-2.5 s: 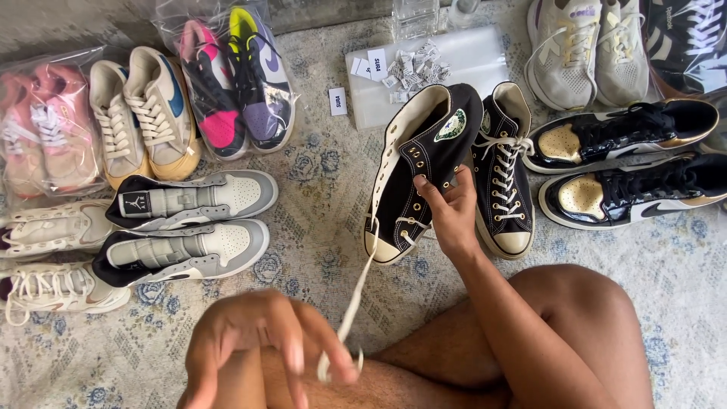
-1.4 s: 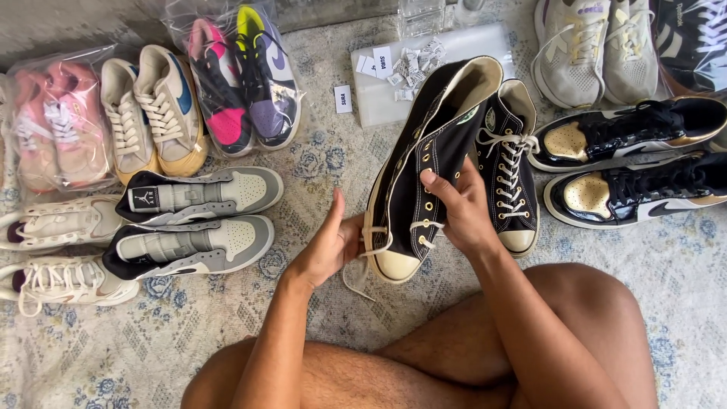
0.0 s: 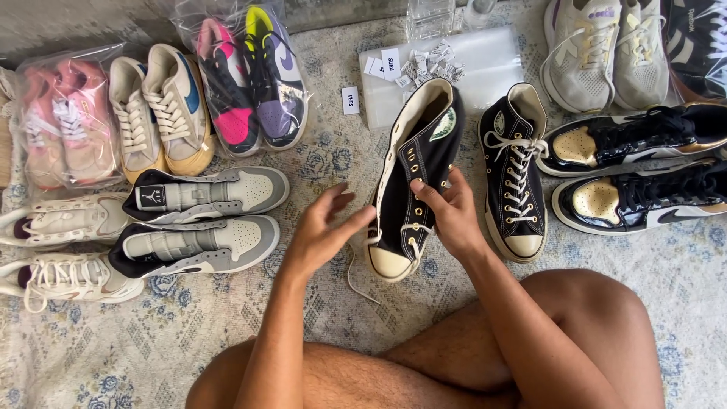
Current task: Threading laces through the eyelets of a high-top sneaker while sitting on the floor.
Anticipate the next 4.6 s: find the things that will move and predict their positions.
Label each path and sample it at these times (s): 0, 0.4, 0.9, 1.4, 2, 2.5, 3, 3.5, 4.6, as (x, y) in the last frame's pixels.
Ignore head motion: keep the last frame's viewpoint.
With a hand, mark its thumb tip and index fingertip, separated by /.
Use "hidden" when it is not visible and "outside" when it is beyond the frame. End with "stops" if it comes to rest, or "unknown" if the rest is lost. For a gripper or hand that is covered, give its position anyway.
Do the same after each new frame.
black high-top sneaker: (411, 182) (388, 202) (389, 193) (350, 154) (355, 159) (348, 159) (332, 159) (322, 154) (336, 151)
white shoelace: (373, 241) (370, 262) (364, 245) (391, 233) (387, 235) (392, 208) (414, 185) (381, 229) (386, 236)
left hand: (379, 211)/(351, 186) (392, 237)/(370, 211) (375, 210)/(360, 207) (343, 204)/(315, 188) (341, 205)/(318, 192) (335, 202)/(310, 189) (329, 200)/(301, 186) (322, 197)/(294, 186) (332, 195)/(308, 185)
right hand: (416, 181)/(428, 173) (391, 211)/(393, 198) (416, 211)/(403, 192) (393, 209)/(385, 218) (394, 221)/(391, 220) (410, 192)/(405, 203) (435, 184)/(424, 181) (421, 282)/(370, 237) (394, 214)/(393, 203)

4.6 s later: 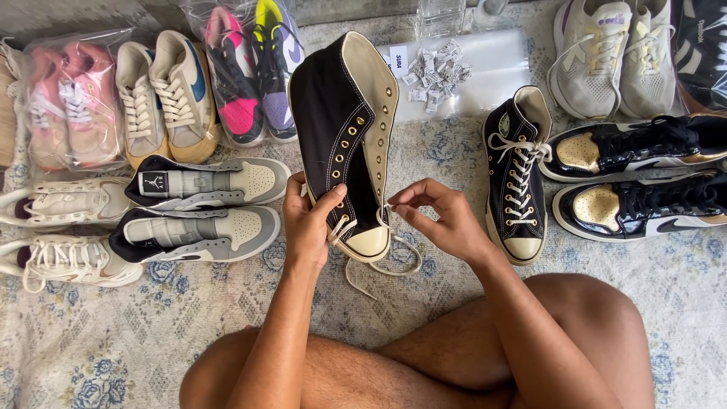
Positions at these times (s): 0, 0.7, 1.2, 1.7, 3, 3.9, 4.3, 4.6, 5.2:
black high-top sneaker: (346, 145) (348, 146) (329, 144) (320, 142) (322, 143) (335, 142) (412, 176) (420, 170) (430, 163)
white shoelace: (392, 233) (393, 231) (391, 233) (388, 229) (399, 220) (397, 245) (413, 256) (416, 251) (373, 217)
left hand: (340, 189)/(316, 179) (338, 189)/(316, 179) (327, 188)/(306, 183) (320, 185)/(302, 183) (324, 182)/(314, 152) (338, 186)/(328, 151) (386, 217)/(383, 172) (382, 222)/(353, 152) (363, 221)/(367, 189)
right hand: (400, 211)/(400, 200) (417, 200)/(405, 178) (402, 246)/(402, 233) (386, 236)/(386, 231) (424, 223)/(424, 213) (411, 207)/(405, 179) (411, 222)/(419, 204) (423, 218)/(425, 196) (427, 218)/(430, 196)

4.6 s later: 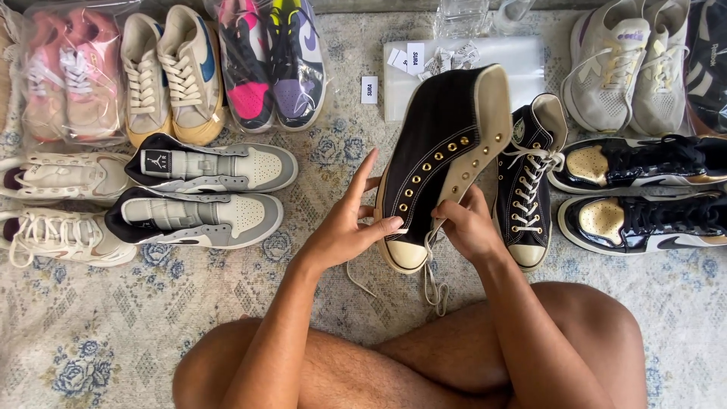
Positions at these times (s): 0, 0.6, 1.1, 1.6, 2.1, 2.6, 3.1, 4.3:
black high-top sneaker: (437, 168) (445, 162) (455, 159) (457, 157) (456, 156) (486, 146) (549, 133) (490, 146)
white shoelace: (428, 250) (386, 213) (390, 220) (396, 230) (390, 256) (404, 255) (427, 238) (425, 244)
left hand: (398, 219)/(372, 146) (376, 217)/(381, 184) (390, 232)/(383, 220) (385, 246)/(393, 240) (380, 280)/(379, 282) (372, 301)/(373, 285) (413, 244)/(421, 238) (419, 273)/(424, 264)
right hand: (434, 218)/(439, 196) (439, 218)/(444, 196) (442, 213)/(450, 190) (439, 211)/(452, 181) (441, 211)/(454, 179) (463, 201)/(473, 172) (491, 210)/(507, 175) (457, 200)/(468, 176)

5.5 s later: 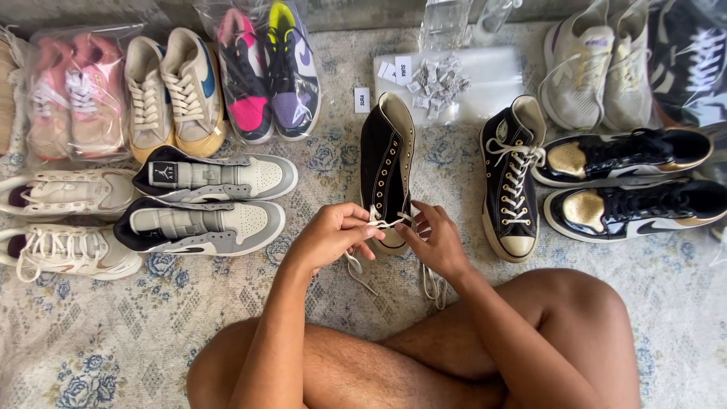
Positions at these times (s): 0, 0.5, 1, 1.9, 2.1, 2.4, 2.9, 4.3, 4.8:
white shoelace: (386, 224) (391, 231) (406, 251) (392, 169) (366, 163) (350, 171) (364, 181) (398, 156) (374, 135)
left hand: (371, 231)/(373, 223) (364, 240)/(363, 247) (362, 232)/(369, 238) (379, 182)/(398, 176) (323, 162)/(339, 156) (284, 147)/(296, 140) (307, 157)/(319, 150) (418, 75)/(435, 74) (374, 169)/(366, 160)
right hand: (396, 229)/(414, 206) (421, 237)/(418, 242) (463, 244)/(451, 252) (428, 139)/(411, 167) (420, 168)/(413, 195) (434, 197)/(427, 216) (447, 231)/(438, 224) (382, 174)/(384, 190) (378, 139)/(388, 156)

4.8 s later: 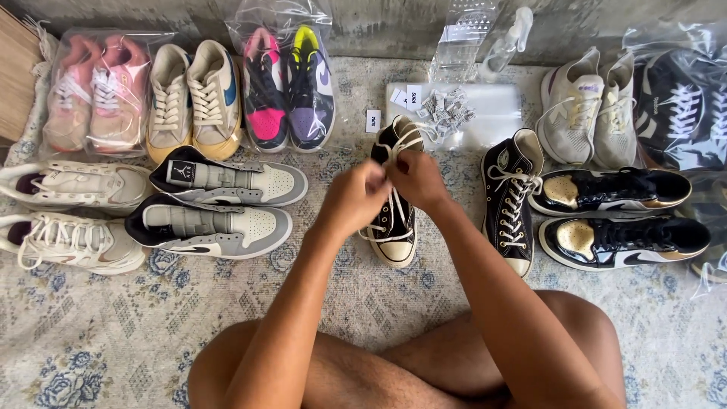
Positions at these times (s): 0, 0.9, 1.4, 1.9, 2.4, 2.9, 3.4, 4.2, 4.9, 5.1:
black high-top sneaker: (394, 202) (412, 211) (406, 214) (408, 233) (408, 214) (404, 225) (406, 219) (416, 197) stops
white shoelace: (392, 159) (397, 185) (386, 199) (383, 226) (392, 202) (398, 224) (404, 200) (436, 223) (453, 227) (454, 221)
left hand: (392, 188)/(384, 181) (395, 237)/(373, 225) (390, 250)/(372, 244) (380, 215)/(373, 227) (375, 209)/(372, 200) (372, 215)/(386, 210) (402, 213)/(400, 209) (459, 267)/(454, 263) (418, 229)/(421, 183) (441, 252)/(459, 219)
right hand: (393, 164)/(401, 179) (414, 258)/(424, 243) (411, 239)/(426, 232) (427, 236)/(421, 234) (398, 249)/(414, 228) (405, 248)/(409, 241) (411, 236)/(403, 234) (440, 225)/(424, 214) (445, 265)/(446, 259) (450, 249)/(442, 238)

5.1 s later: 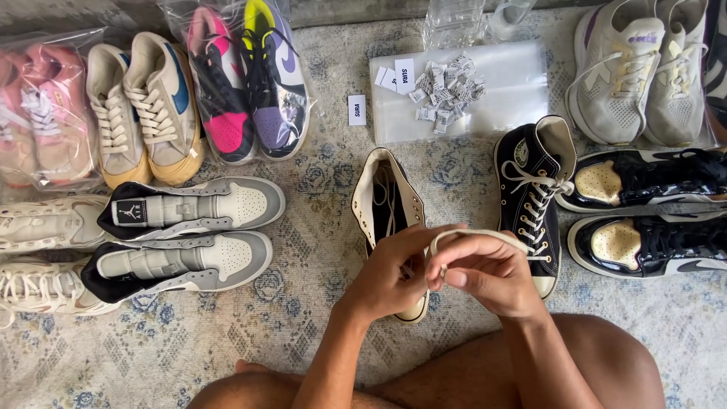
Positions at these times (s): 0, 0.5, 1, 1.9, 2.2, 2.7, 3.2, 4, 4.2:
white shoelace: (454, 234) (413, 293) (429, 242) (385, 249) (388, 251) (385, 247) (389, 248) (392, 249) (392, 243)
left hand: (440, 269)/(462, 228) (403, 266)/(419, 207) (418, 276)/(422, 298) (361, 206)/(361, 200) (383, 288)/(365, 280) (367, 262)/(356, 273) (390, 280)/(384, 286) (387, 282)/(382, 281) (391, 261)/(392, 261)
right hand: (447, 276)/(436, 263) (519, 391)/(425, 342) (515, 290)/(467, 208) (416, 252)/(418, 249) (412, 264)/(430, 272) (426, 257)/(439, 267) (416, 282)/(413, 287) (410, 277)/(410, 278) (409, 266)/(408, 265)

